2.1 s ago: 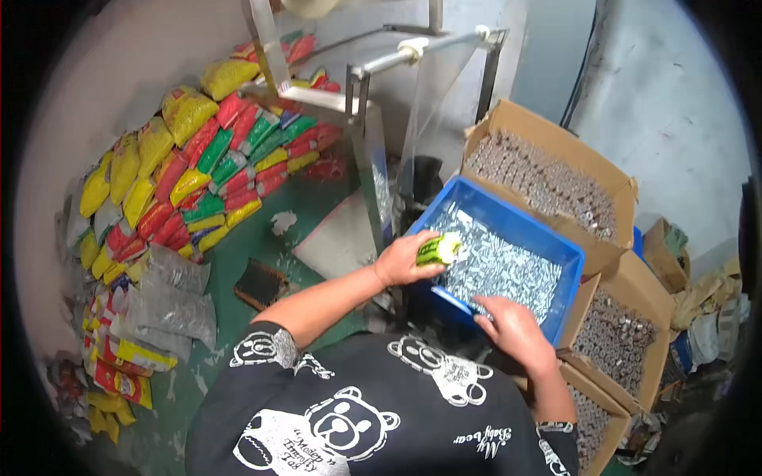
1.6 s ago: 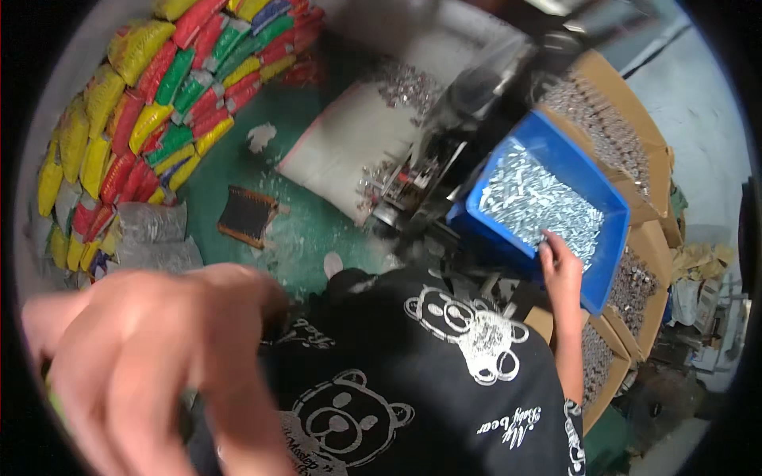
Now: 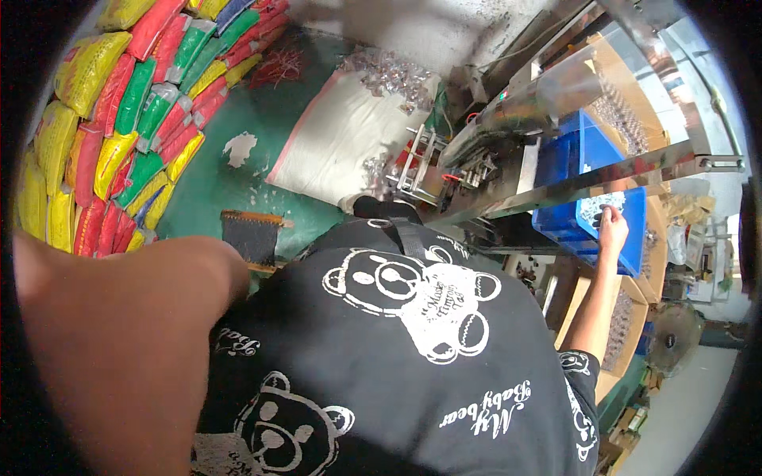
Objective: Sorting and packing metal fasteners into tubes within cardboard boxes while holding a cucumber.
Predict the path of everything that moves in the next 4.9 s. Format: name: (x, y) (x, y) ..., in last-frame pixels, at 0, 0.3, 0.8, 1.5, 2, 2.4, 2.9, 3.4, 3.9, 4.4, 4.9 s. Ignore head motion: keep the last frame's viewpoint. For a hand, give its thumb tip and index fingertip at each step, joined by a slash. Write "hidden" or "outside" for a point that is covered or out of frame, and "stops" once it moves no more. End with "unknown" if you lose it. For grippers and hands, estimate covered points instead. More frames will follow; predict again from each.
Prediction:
partly eaten green cucumber: hidden hidden hidden (620, 236) (599, 204) (599, 197) (601, 206) (601, 196) stops
small bunch of silver screws: hidden hidden hidden hidden hidden hidden hidden (624, 203) (618, 201) (620, 195) (622, 188)
right hand: (607, 208)/(602, 209) (608, 213)/(604, 211) (604, 215)/(599, 215) (591, 241)/(594, 211) (580, 254)/(576, 238) (577, 239)/(574, 231) (600, 210)/(594, 201) (625, 204)/(622, 201) (617, 203)/(617, 206) (599, 203)/(599, 205) (623, 179)/(620, 185)

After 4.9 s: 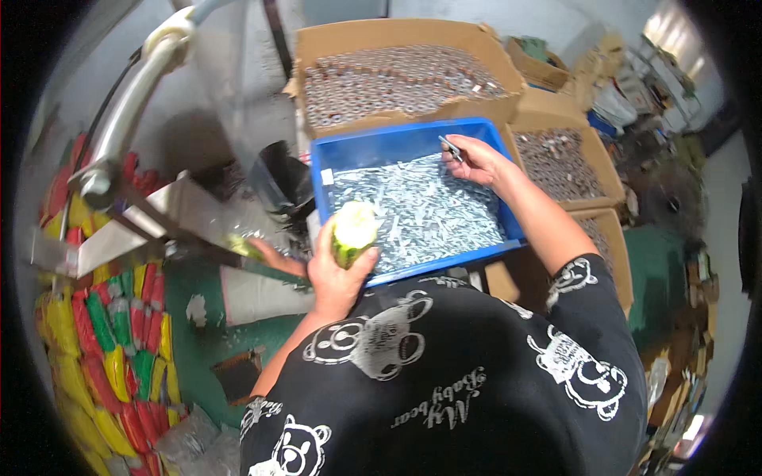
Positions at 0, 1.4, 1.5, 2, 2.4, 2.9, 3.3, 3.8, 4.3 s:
partly eaten green cucumber: (354, 233) (301, 226) (313, 229) (313, 241) (330, 249) (352, 241) (367, 238) (373, 232) (358, 227)
left hand: (377, 249)/(343, 214) (319, 236)/(296, 217) (327, 238)/(302, 216) (330, 252)/(298, 231) (353, 258)/(314, 239) (374, 251)/(335, 227) (391, 252)/(352, 222) (395, 248)/(357, 217) (378, 240)/(342, 216)
right hand: (445, 138)/(446, 148) (571, 317)/(571, 316) (575, 322)/(575, 321) (579, 179)/(576, 183) (569, 179)/(568, 183) (543, 98)/(536, 104) (454, 80)/(456, 82) (310, 141)/(304, 133) (454, 203)/(447, 197)

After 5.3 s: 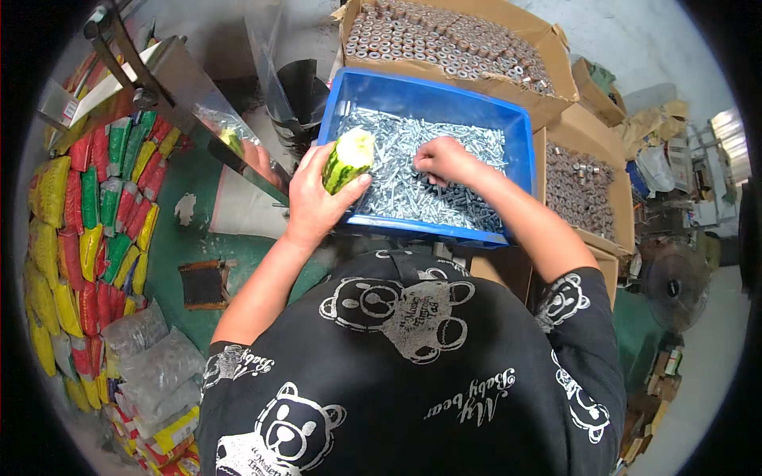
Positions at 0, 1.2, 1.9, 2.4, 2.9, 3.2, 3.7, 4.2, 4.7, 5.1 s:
partly eaten green cucumber: (349, 161) (370, 166) (552, 419) (566, 391) (382, 167) (349, 177) (350, 179) (355, 182) stops
left hand: (370, 179)/(341, 146) (356, 197)/(370, 150) (512, 468)/(566, 413) (532, 437)/(580, 383) (400, 190)/(378, 148) (360, 193)/(342, 157) (363, 195)/(343, 158) (370, 199)/(351, 159) (379, 196)/(360, 155) (379, 198)/(357, 155)
right hand: (423, 166)/(422, 166) (458, 138)/(452, 126) (558, 339)/(558, 337) (595, 305)/(590, 300) (556, 176)/(555, 169) (555, 170)/(555, 162) (554, 173)/(556, 164) (591, 155)/(588, 152) (474, 50)/(466, 49) (442, 40)/(437, 28)

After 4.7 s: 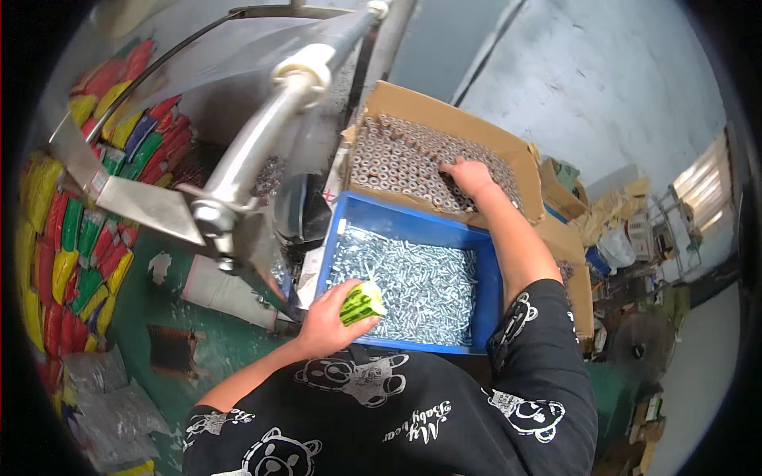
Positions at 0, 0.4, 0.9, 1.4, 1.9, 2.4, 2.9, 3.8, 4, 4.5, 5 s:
partly eaten green cucumber: (361, 303) (358, 305) (355, 300) (346, 290) (341, 291) (351, 297) (356, 305) (313, 273) (307, 275) (318, 291) (323, 294)
left hand: (374, 320)/(359, 284) (375, 323)/(357, 284) (371, 317)/(351, 281) (361, 301)/(340, 272) (359, 300)/(336, 272) (370, 311)/(346, 275) (374, 323)/(353, 282) (322, 280)/(308, 249) (316, 281)/(304, 252) (329, 301)/(310, 267) (336, 304)/(318, 273)
right hand: (456, 175)/(449, 172) (432, 170)/(428, 157) (395, 248)/(390, 232) (432, 292)/(427, 286) (432, 283)/(427, 282) (375, 241)/(384, 240) (354, 234)/(364, 244) (545, 408)/(543, 409) (515, 415)/(514, 416) (519, 424)/(517, 427) (549, 300)/(548, 302)

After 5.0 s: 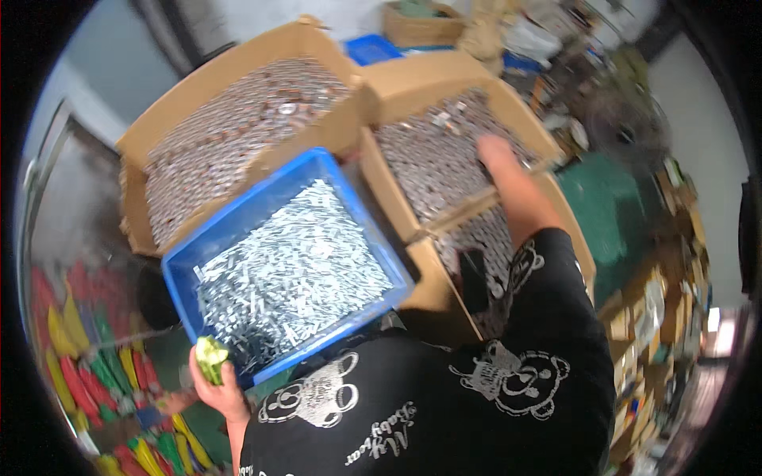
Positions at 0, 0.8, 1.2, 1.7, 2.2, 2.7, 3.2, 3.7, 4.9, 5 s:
partly eaten green cucumber: (211, 359) (230, 356) (230, 360) (227, 357) (217, 361) (210, 356) (214, 359) (218, 362) (223, 363) (226, 363)
left hand: (224, 361)/(197, 345) (250, 360)/(212, 343) (250, 363)/(212, 344) (249, 361)/(208, 344) (237, 359)/(200, 348) (226, 353)/(194, 344) (231, 359)/(198, 346) (237, 366)/(200, 345) (243, 369)/(209, 345) (246, 369)/(210, 346)
right hand: (485, 146)/(485, 148) (344, 83)/(342, 80) (294, 120)/(287, 110) (164, 261)/(168, 251) (330, 248)/(318, 240) (330, 242)/(324, 239) (337, 249)/(335, 245) (279, 266)/(276, 259) (199, 285)/(212, 273) (167, 284)/(176, 272)

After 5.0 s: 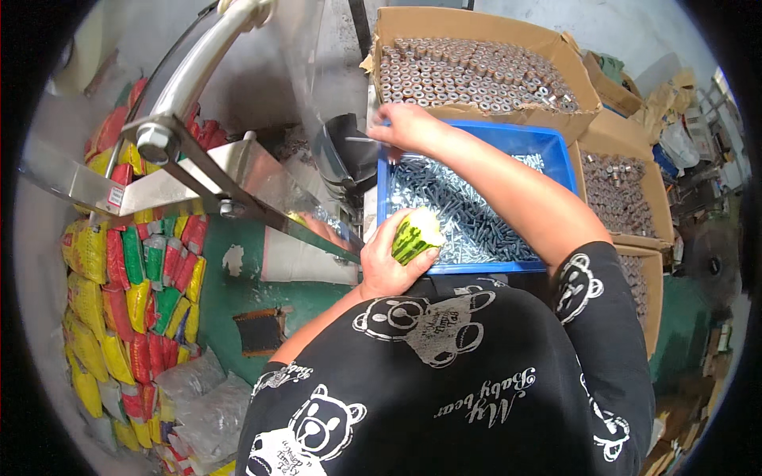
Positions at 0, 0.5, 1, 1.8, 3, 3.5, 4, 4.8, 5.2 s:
partly eaten green cucumber: (416, 236) (357, 215) (351, 209) (367, 223) (402, 229) (416, 224) (400, 219) stops
left hand: (436, 250)/(409, 212) (371, 224)/(347, 193) (371, 216)/(344, 190) (382, 232)/(354, 202) (429, 241)/(388, 208) (440, 239)/(398, 200) (424, 227)/(385, 201) stops
right hand: (378, 139)/(387, 137) (607, 223)/(599, 216) (620, 332)/(624, 327) (625, 206)/(625, 204) (504, 80)/(497, 78) (366, 132)/(364, 117) (498, 204)/(488, 188) (495, 173)/(489, 171) (448, 185)/(447, 185)

